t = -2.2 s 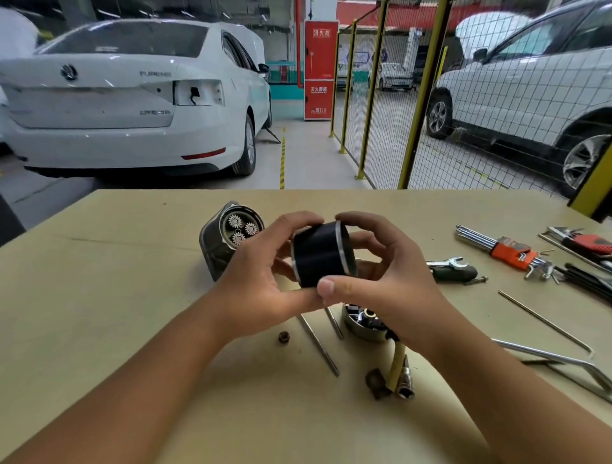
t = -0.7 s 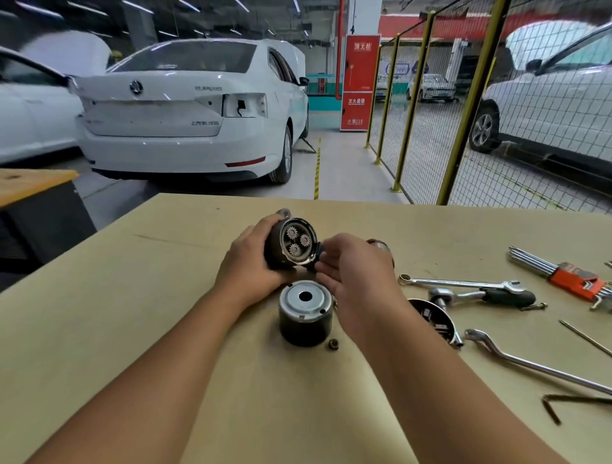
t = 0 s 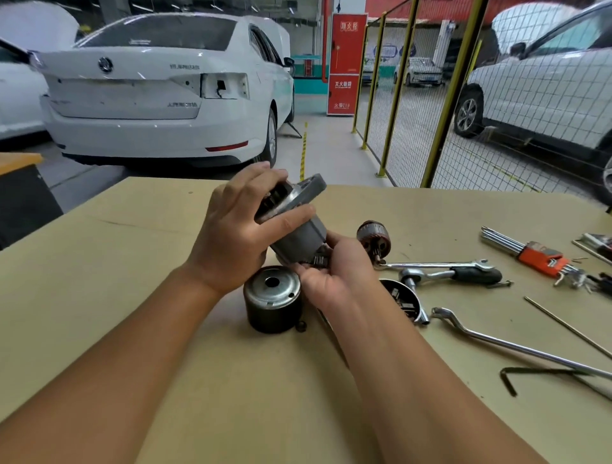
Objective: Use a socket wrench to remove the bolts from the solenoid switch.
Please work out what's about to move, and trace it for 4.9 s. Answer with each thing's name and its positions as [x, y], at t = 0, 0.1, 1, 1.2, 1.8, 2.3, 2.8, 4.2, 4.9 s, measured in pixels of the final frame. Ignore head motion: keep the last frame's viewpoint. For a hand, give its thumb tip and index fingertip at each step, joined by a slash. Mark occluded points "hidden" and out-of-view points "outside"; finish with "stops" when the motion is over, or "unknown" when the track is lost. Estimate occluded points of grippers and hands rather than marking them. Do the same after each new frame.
starter drive housing with solenoid: [295, 222] [294, 221] [267, 235] [267, 234] [265, 233] [266, 233] [265, 234] [260, 226] [267, 234]
small planet gears: [321, 257] [318, 259] hidden hidden [341, 268] [337, 280] stops
brush holder end cap with yellow lead: [402, 300] [402, 300] [402, 300] [402, 300] [402, 300] [381, 302] [363, 202] [347, 221] [347, 221]
copper-wound rotor: [374, 239] [374, 239] [374, 239] [374, 239] [374, 239] [374, 239] [374, 239] [375, 226] [384, 227]
left hand: [271, 208]/[299, 196] [267, 208]/[295, 192] [255, 256]/[250, 204] [256, 253]/[253, 202] [254, 250]/[255, 202] [255, 251]/[255, 200] [259, 255]/[256, 203] [256, 250]/[254, 197] [272, 263]/[267, 198]
right hand: [312, 229]/[290, 226] [316, 231]/[297, 227] [340, 250]/[331, 249] [347, 262]/[332, 260] [354, 262]/[332, 260] [371, 337]/[366, 290] [338, 191]/[358, 202] [366, 216]/[387, 199] [404, 266]/[407, 274]

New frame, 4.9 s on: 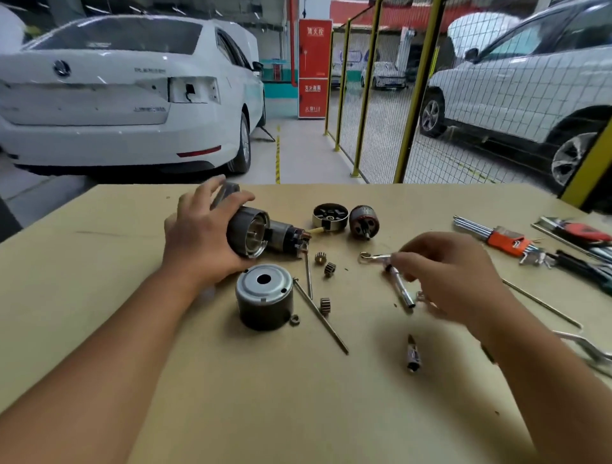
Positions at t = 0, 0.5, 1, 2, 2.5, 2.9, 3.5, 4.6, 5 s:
starter drive housing with solenoid: [256, 232] [261, 236] [255, 216] [365, 232] [369, 251] [392, 257] [376, 256] [372, 241] [372, 236]
left hand: [261, 262]/[253, 197] [259, 258]/[258, 209] [252, 249]/[238, 191] [378, 264]/[351, 211] [332, 210]/[373, 240] [367, 234]/[376, 253] [367, 237]/[368, 256] [332, 216]/[345, 263] [377, 263]/[353, 262]
right hand: [390, 254]/[393, 262] [428, 274]/[431, 275] [401, 288]/[415, 293] [426, 259]/[391, 231] [417, 241]/[395, 258] [439, 214]/[419, 247] [412, 231]/[402, 215] [385, 270]/[403, 240] [389, 253]/[390, 245]

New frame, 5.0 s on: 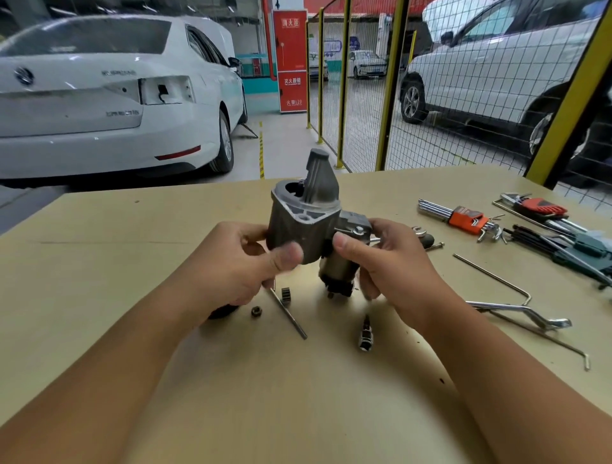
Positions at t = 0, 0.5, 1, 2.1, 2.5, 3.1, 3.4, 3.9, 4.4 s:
starter drive housing with solenoid: [316, 222] [294, 235] [300, 239] [296, 248] [296, 244] [305, 242] [310, 244] [296, 253] [308, 256]
ratchet socket wrench with dark handle: [425, 240] [425, 240] [382, 245] [345, 147] [363, 156] [369, 163] [362, 165] [353, 179] [358, 185]
left hand: [304, 246]/[299, 248] [313, 259]/[279, 209] [307, 242]/[290, 191] [295, 280]/[296, 237] [296, 276]/[301, 236] [321, 271]/[302, 225] [318, 271]/[306, 223] [299, 278]/[295, 241] [320, 282]/[306, 233]
right hand: [337, 238]/[340, 230] [341, 222]/[341, 233] [365, 244]/[361, 223] [340, 151]/[321, 131] [357, 166]/[342, 144] [362, 176]/[341, 160] [325, 173]/[371, 181] [324, 188]/[368, 188] [338, 192]/[377, 192]

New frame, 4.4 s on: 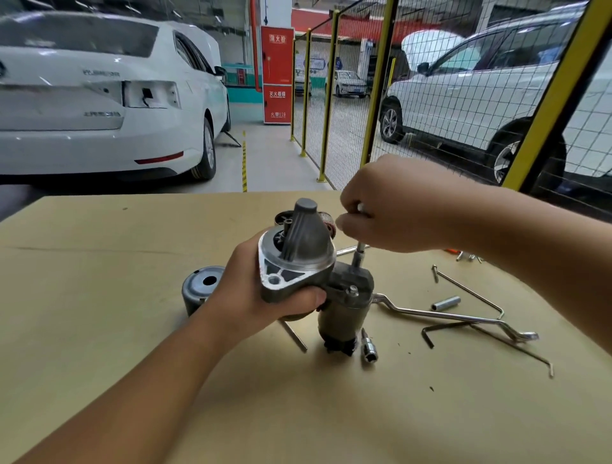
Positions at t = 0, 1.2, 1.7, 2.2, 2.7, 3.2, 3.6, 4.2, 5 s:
starter drive housing with solenoid: [314, 273] [305, 271] [304, 273] [303, 272] [301, 272] [251, 260] [232, 259] [237, 276] [236, 271]
ratchet socket wrench with dark handle: [362, 209] [436, 219] [435, 216] [362, 202] [356, 202] [303, 196] [276, 192] [284, 191] [298, 191]
left hand: [325, 297]/[312, 251] [315, 292]/[304, 247] [310, 288]/[306, 250] [310, 290]/[306, 247] [307, 295]/[298, 245] [250, 276]/[254, 233] [224, 288]/[242, 235] [283, 211]/[275, 194] [280, 233]/[275, 218]
right hand: [343, 214]/[379, 217] [339, 220]/[370, 228] [355, 220]/[360, 218] [362, 227]/[328, 209] [355, 222]/[317, 198] [293, 208]/[268, 187] [261, 204]/[240, 183] [260, 217]/[265, 187] [293, 211]/[308, 196]

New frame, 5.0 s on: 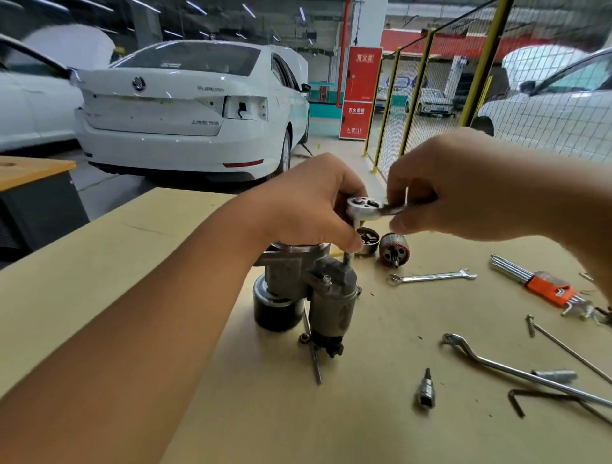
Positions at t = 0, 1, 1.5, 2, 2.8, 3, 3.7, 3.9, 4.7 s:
starter drive housing with solenoid: [309, 279] [306, 275] [306, 275] [308, 275] [324, 306] [326, 312] [329, 312] [330, 318] [326, 319]
ratchet socket wrench with dark handle: [384, 209] [421, 246] [405, 240] [375, 212] [373, 212] [374, 214] [364, 212] [407, 242] [437, 249]
left hand: [358, 249]/[355, 233] [348, 255]/[357, 242] [348, 258]/[353, 242] [359, 257]/[349, 240] [363, 236]/[364, 233] [369, 236]/[362, 240] [357, 233]/[363, 238] [369, 231]/[362, 244] [372, 225]/[363, 239]
right hand: [377, 229]/[396, 215] [373, 241]/[365, 210] [370, 254]/[381, 244] [374, 218]/[392, 228] [375, 229]/[385, 232] [381, 221]/[384, 219] [365, 220]/[370, 211] [352, 239]/[385, 217] [354, 248]/[368, 225]

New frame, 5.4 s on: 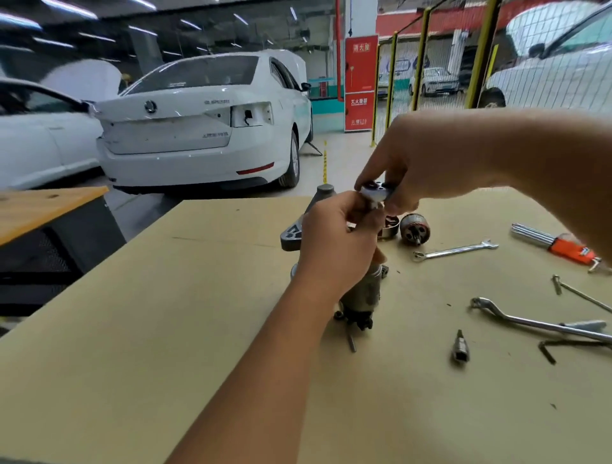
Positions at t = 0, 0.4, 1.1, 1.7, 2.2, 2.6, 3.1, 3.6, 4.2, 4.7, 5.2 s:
ratchet socket wrench with dark handle: [377, 192] [384, 194] [381, 192] [385, 194] [380, 192] [377, 193] [380, 186] [431, 209] [368, 192] [367, 193] [416, 225]
left hand: [382, 208]/[381, 215] [391, 208]/[379, 216] [386, 210]/[379, 216] [392, 213]/[380, 219] [380, 216]/[375, 215] [390, 210]/[380, 215] [377, 219]/[373, 218] [382, 214]/[372, 215] [375, 222]/[370, 220] [372, 222]/[369, 223] [383, 222]/[378, 219]
right hand: [379, 214]/[346, 187] [389, 208]/[377, 195] [386, 207]/[356, 183] [379, 212]/[359, 179] [388, 197]/[373, 189] [381, 207]/[359, 186] [371, 205]/[364, 180] [366, 206]/[381, 183] [380, 191]/[367, 183] [362, 204]/[354, 186] [365, 236]/[382, 206]

